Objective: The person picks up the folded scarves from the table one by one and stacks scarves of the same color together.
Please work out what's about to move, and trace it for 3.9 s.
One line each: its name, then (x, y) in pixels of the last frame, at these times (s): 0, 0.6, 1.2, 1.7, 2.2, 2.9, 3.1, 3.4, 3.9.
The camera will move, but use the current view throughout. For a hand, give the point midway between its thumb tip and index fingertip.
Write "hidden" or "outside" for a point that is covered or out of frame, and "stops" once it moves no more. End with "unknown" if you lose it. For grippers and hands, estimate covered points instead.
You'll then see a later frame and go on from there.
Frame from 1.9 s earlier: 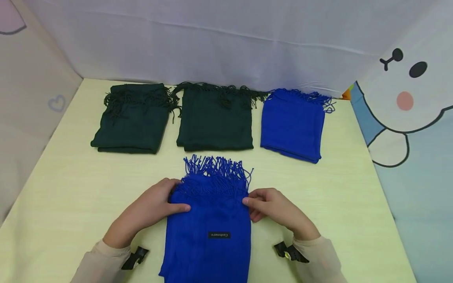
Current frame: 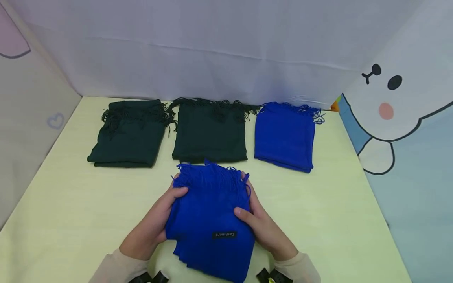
blue fringed scarf with label: (211, 221) (238, 191) (241, 175) (262, 151) (272, 140) (284, 129) (284, 131) (283, 134) (283, 135)
left hand: (184, 178) (212, 177) (226, 154) (240, 136) (254, 123) (269, 109) (268, 112) (265, 118) (265, 125)
right hand: (238, 188) (271, 160) (272, 158) (289, 134) (298, 123) (308, 113) (307, 115) (308, 119) (309, 133)

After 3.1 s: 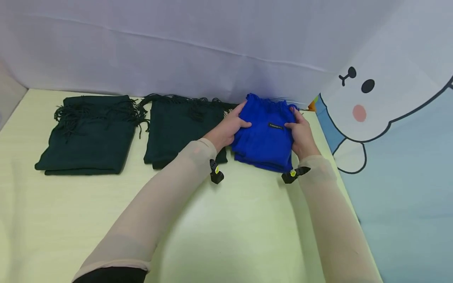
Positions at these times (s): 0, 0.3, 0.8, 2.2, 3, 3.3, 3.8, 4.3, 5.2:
left hand: (249, 111) (246, 118) (246, 125) (204, 136) (117, 110) (86, 108) (56, 123) (51, 129) (56, 126)
right hand: (287, 115) (287, 119) (289, 133) (264, 136) (169, 134) (148, 134) (126, 138) (125, 143) (115, 143)

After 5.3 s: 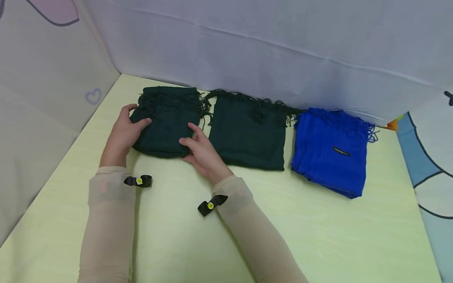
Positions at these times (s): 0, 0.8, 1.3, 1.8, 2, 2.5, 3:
dark green fringed scarf: (166, 122) (172, 118) (177, 113) (190, 105) (200, 103) (232, 100) (255, 105)
left hand: (140, 110) (153, 108) (156, 106) (170, 97) (179, 94) (212, 89) (236, 91)
right hand: (182, 130) (186, 121) (191, 116) (210, 109) (219, 109) (255, 108) (278, 111)

